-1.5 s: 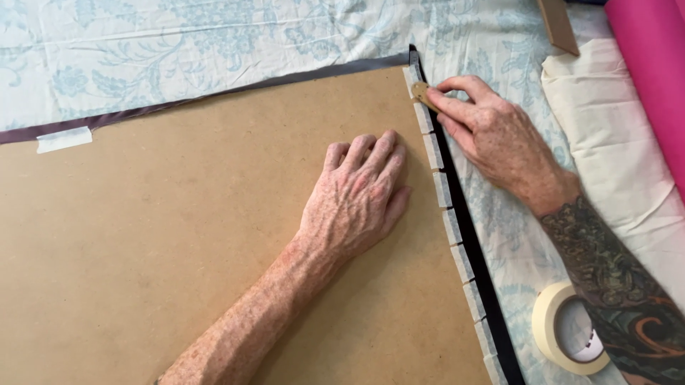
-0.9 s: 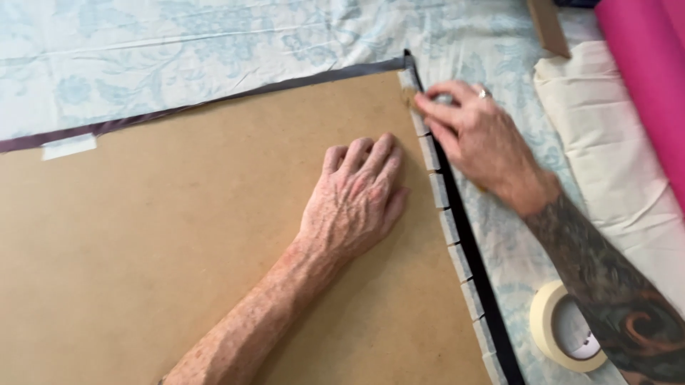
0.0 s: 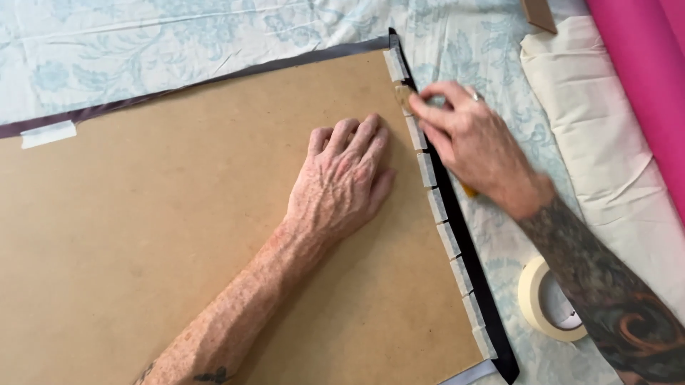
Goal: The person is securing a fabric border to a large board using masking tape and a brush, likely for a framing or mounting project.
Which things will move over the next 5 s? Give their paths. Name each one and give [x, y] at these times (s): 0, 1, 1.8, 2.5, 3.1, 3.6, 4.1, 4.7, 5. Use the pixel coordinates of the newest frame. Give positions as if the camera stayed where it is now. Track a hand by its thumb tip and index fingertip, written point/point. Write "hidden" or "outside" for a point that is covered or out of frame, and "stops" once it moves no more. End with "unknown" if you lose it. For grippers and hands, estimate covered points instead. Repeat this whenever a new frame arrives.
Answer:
wooden-handled brush with orange bristles: [437, 141] [449, 161] [451, 181] [458, 196] [466, 214] [463, 214] [466, 232] [480, 266] [473, 267]
right hand: [425, 124]/[412, 100] [433, 146]/[421, 121] [438, 165]/[425, 141] [438, 173]/[423, 145] [447, 192]/[429, 165] [446, 191]/[430, 166] [448, 209]/[433, 180] [461, 237]/[448, 208] [456, 240]/[444, 209]

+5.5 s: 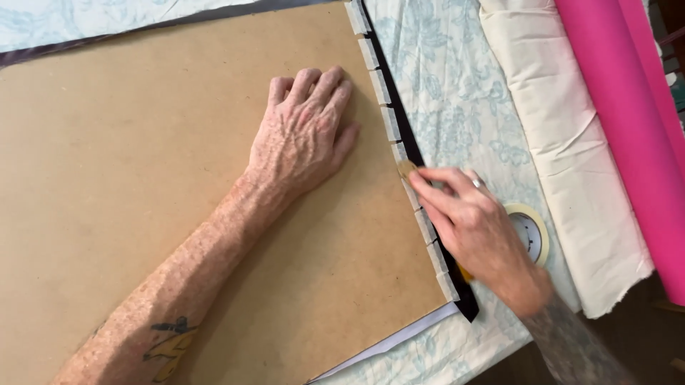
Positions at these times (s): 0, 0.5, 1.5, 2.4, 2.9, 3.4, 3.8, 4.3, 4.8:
wooden-handled brush with orange bristles: [439, 220] [437, 222] [443, 248] [451, 255] [457, 266] [462, 300] [459, 284] [481, 333] [480, 318]
right hand: [423, 200]/[410, 170] [426, 206]/[412, 177] [432, 233]/[421, 204] [438, 234]/[428, 212] [439, 256]/[434, 229] [444, 274]/[436, 245] [444, 267]/[438, 239] [464, 302]/[460, 277] [460, 292]/[453, 260]

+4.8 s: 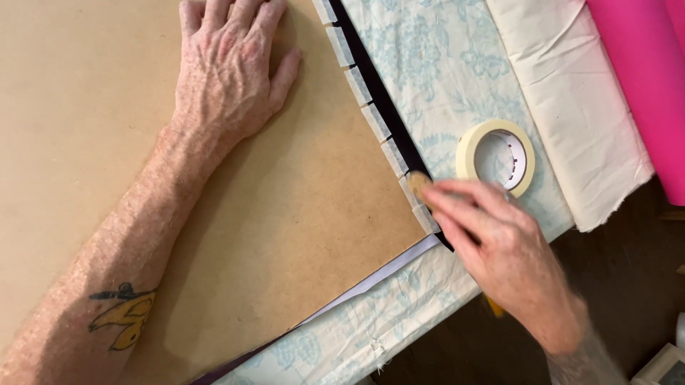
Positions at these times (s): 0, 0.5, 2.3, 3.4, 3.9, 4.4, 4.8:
wooden-handled brush with orange bristles: [458, 244] [450, 243] [469, 280] [462, 272] [449, 248] [448, 234] [451, 212]
left hand: [301, 52]/[282, 7] [300, 52]/[282, 6] [298, 51]/outside [295, 51]/outside [299, 51]/outside [299, 52]/[276, 16] [300, 49]/[281, 8]
right hand: [436, 221]/[424, 188] [431, 213]/[411, 188] [441, 264]/[437, 231] [437, 258]/[432, 228] [423, 231]/[416, 202] [423, 222]/[414, 193] [425, 201]/[415, 174]

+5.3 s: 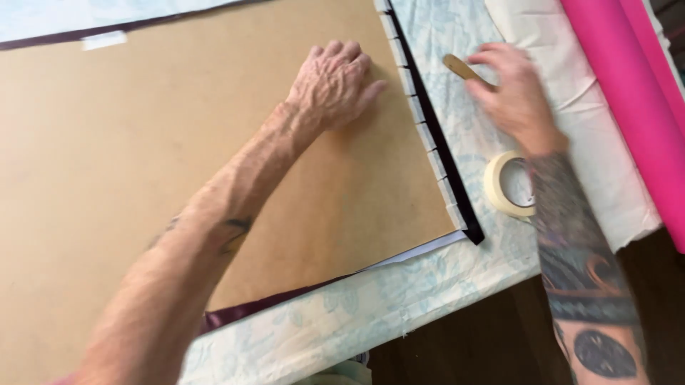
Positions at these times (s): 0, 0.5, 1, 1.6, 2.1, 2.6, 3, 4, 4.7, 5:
wooden-handled brush with orange bristles: [478, 82] [477, 104] [477, 104] [477, 104] [477, 104] [477, 104] [477, 104] [477, 104] [477, 104] hidden
roll of masking tape: [514, 185] [511, 185] [147, 257] [118, 268] [78, 301] [68, 324] [58, 328] [45, 264] [48, 275] [48, 275]
short piece of masking tape: hidden hidden hidden hidden [166, 294] [180, 296] [160, 286] [247, 327] [217, 317] [214, 322]
left hand: [387, 82]/[361, 71] [83, 304]/[93, 257] [138, 350]/[88, 307] [175, 292]/[168, 266] [134, 304]/[152, 271] [146, 309]/[154, 301] [121, 293]/[138, 289] [140, 265]/[116, 222] [208, 326]/[208, 296] [208, 315]/[218, 306]
right hand: [469, 81]/[468, 60] [502, 213]/[507, 187] [196, 290]/[153, 287] [180, 280]/[158, 247] [185, 295]/[174, 277] [158, 306]/[159, 287] [141, 287]/[143, 284] [249, 339]/[247, 307] [222, 320]/[227, 305] [214, 328]/[207, 313]

